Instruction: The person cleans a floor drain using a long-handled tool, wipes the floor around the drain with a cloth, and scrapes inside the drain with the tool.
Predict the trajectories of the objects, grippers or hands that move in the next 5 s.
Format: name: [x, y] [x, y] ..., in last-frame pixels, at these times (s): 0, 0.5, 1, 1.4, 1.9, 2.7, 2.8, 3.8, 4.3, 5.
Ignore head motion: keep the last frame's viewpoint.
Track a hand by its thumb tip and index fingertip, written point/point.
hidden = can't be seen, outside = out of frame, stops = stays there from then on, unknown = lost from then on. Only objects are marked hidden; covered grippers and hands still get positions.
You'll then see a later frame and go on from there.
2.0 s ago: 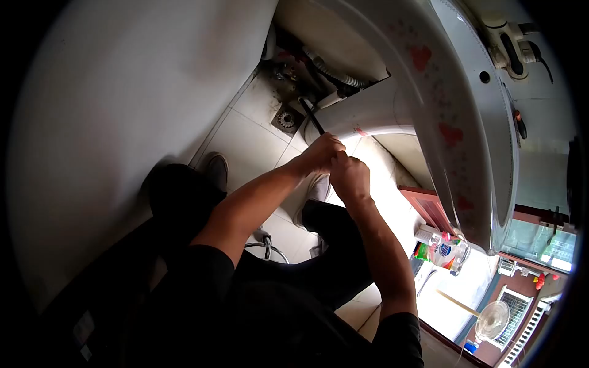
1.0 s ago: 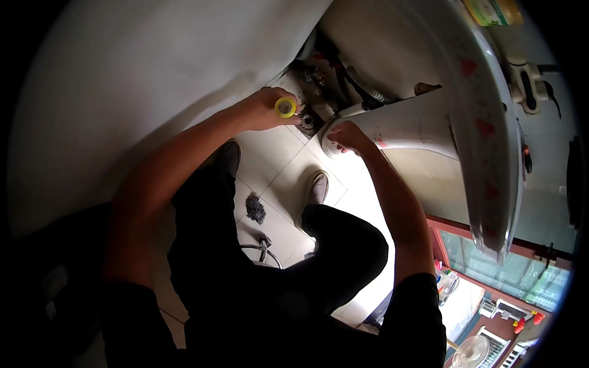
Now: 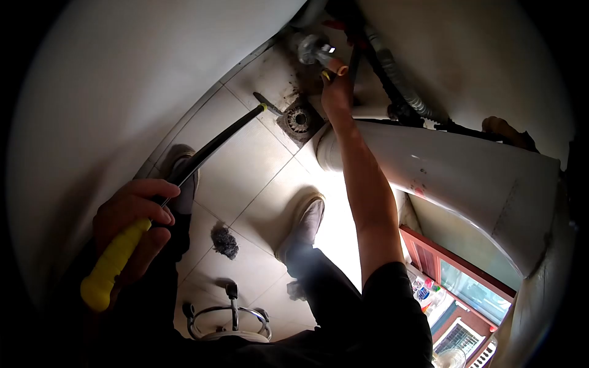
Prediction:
long black scraper with yellow handle: [193, 164] [197, 170] [196, 163] [199, 163] [197, 164] [197, 159] [196, 160] [205, 171] [200, 180] [196, 179]
gray flexible drain hose with round fitting: [318, 52] [348, 43] [322, 41] [301, 44] [332, 46] [323, 42] [318, 43] [412, 54] [392, 71] [400, 44]
left hand: [172, 236]/[162, 219] [177, 245]/[166, 225] [176, 241]/[165, 222] [179, 242]/[169, 224] [176, 247]/[166, 223] [178, 242]/[165, 221] [179, 242]/[166, 221] [179, 249]/[168, 228] [178, 258]/[162, 238] [178, 265]/[162, 243]
right hand: [325, 74]/[334, 68] outside/[388, 2] outside outside [383, 1]/[364, 4] outside outside/[339, 2] [452, 71]/[442, 66] [425, 80]/[424, 84] [428, 65]/[422, 60]

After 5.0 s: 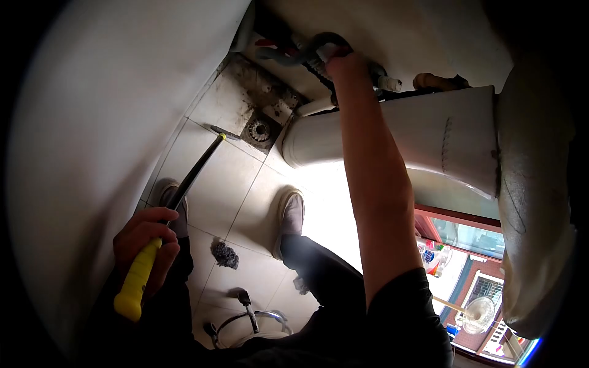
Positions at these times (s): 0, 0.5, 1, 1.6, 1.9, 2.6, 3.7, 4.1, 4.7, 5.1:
long black scraper with yellow handle: [183, 189] [179, 191] [180, 192] [210, 208] [241, 174] [253, 190] [284, 184] [286, 167] [288, 164] [290, 155]
gray flexible drain hose with round fitting: [322, 40] [345, 28] [301, 42] [309, 43] stops
left hand: [183, 248]/[169, 239] [180, 245]/[169, 239] [182, 242]/[170, 234] [223, 257]/[214, 245] [221, 244]/[231, 217] [243, 222]/[247, 230] [293, 221]/[305, 230] [303, 202]/[313, 216] [308, 205]/[315, 217] [312, 206]/[315, 215]
right hand: [352, 50]/[346, 48] [385, 33]/[378, 25] [330, 39]/[319, 36] [232, 159]/[204, 176] [245, 143]/[242, 147] [249, 171]/[249, 171] [278, 174]/[278, 186] [270, 171]/[274, 170] [276, 181]/[278, 177] [284, 184]/[284, 180]

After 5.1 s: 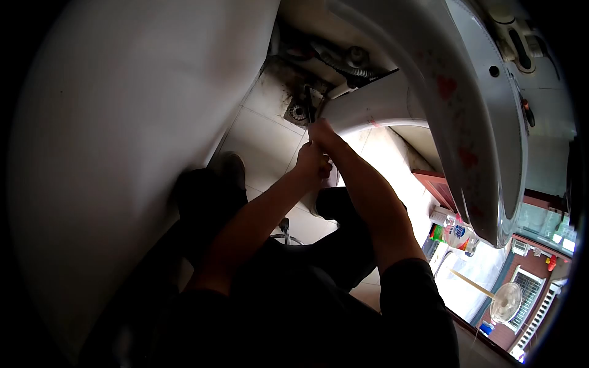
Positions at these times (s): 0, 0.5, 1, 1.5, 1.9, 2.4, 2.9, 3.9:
long black scraper with yellow handle: [312, 120] [315, 123] [320, 113] [319, 109] [308, 126] [312, 136] [325, 124] [329, 115]
left hand: [322, 145]/[325, 150] [331, 153]/[331, 154] [331, 138]/[335, 140] [328, 132]/[333, 136] [327, 147]/[322, 147] [315, 153]/[321, 158] [332, 147]/[336, 152] [341, 133]/[344, 142]
right hand: [313, 143]/[313, 140] [316, 140]/[316, 139] [317, 127]/[319, 128] [315, 122]/[318, 126] [309, 126]/[308, 134] [315, 129]/[310, 133] [325, 124]/[322, 125] [328, 119]/[326, 124]

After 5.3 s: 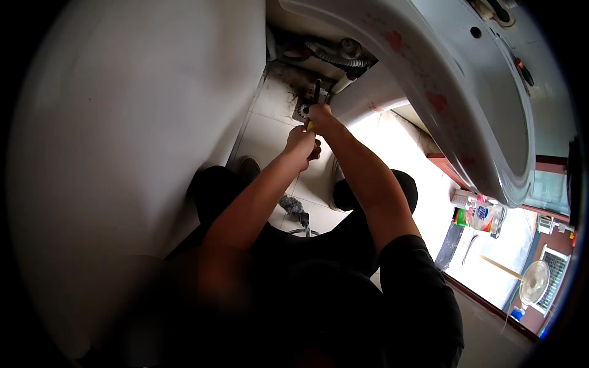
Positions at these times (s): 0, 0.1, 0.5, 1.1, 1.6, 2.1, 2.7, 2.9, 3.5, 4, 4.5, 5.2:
long black scraper with yellow handle: [315, 104] [308, 107] [318, 126] [314, 106] [312, 103] [317, 103] [322, 107] [321, 109] [323, 110] [329, 111] [331, 113] [311, 123]
left hand: [313, 129]/[316, 133] [310, 138]/[314, 140] [314, 155]/[319, 155] [316, 122]/[323, 129] [316, 118]/[321, 126] [321, 119]/[330, 123] [329, 124]/[334, 127] [330, 126]/[335, 130] [333, 130]/[337, 134] [335, 131]/[343, 133] [337, 133]/[343, 135] [311, 144]/[311, 145]
right hand: [308, 116]/[306, 118] [303, 126]/[306, 125] [310, 132]/[311, 128] [311, 122]/[313, 121] [310, 112]/[313, 104] [315, 114]/[315, 114] [320, 115]/[321, 110] [320, 112]/[323, 109] [324, 120]/[326, 108] [328, 122]/[328, 120] [330, 122]/[332, 111] [309, 122]/[307, 127]

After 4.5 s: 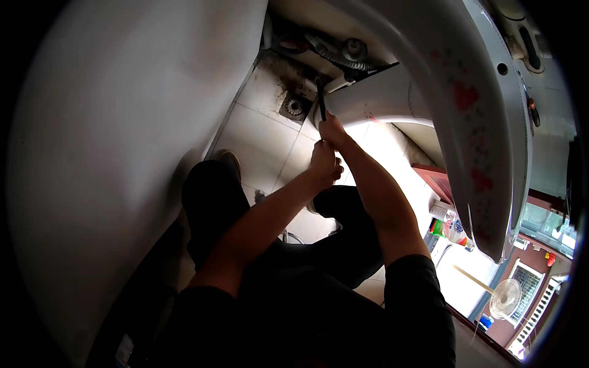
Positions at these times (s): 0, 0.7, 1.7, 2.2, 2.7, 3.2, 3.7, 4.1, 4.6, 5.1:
long black scraper with yellow handle: [324, 117] [302, 129] [314, 110] [313, 108] stops
left hand: [329, 143]/[336, 146] [301, 154]/[300, 155] [312, 135]/[317, 141] [310, 133]/[316, 138] [309, 134]/[315, 140] [310, 134]/[314, 138] stops
right hand: [320, 126]/[324, 113] [300, 126]/[297, 131] [303, 112]/[303, 120] [304, 109]/[304, 119] [304, 109]/[305, 116] stops

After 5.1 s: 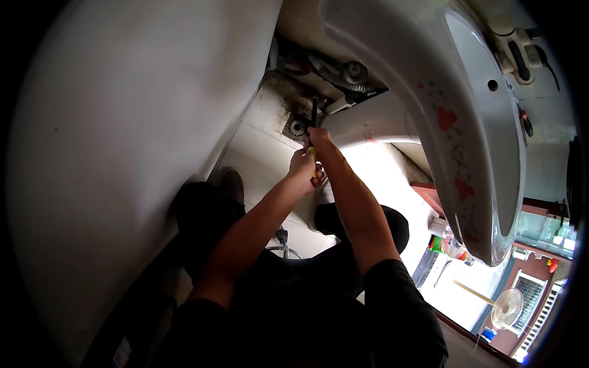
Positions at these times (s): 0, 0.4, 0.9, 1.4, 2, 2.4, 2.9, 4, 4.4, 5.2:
long black scraper with yellow handle: [313, 126] [314, 139] [322, 135] [322, 146] [333, 130] [343, 150] [338, 144] [327, 139] stops
left hand: [311, 151]/[315, 154] [315, 173]/[321, 174] [321, 155]/[330, 170] [322, 166]/[332, 184] [340, 144]/[347, 150] [344, 164]/[349, 172] [313, 198]/[303, 196] [327, 176]/[332, 140] [318, 184]/[320, 161] [312, 196]/[311, 180]
right hand: [307, 128]/[306, 134] [307, 146]/[311, 144] [316, 139]/[317, 141] [322, 149]/[319, 152] [332, 134]/[335, 140] [346, 177]/[351, 168] [351, 165]/[351, 165] [345, 159]/[345, 154] [348, 158]/[349, 156] [343, 161]/[344, 158]

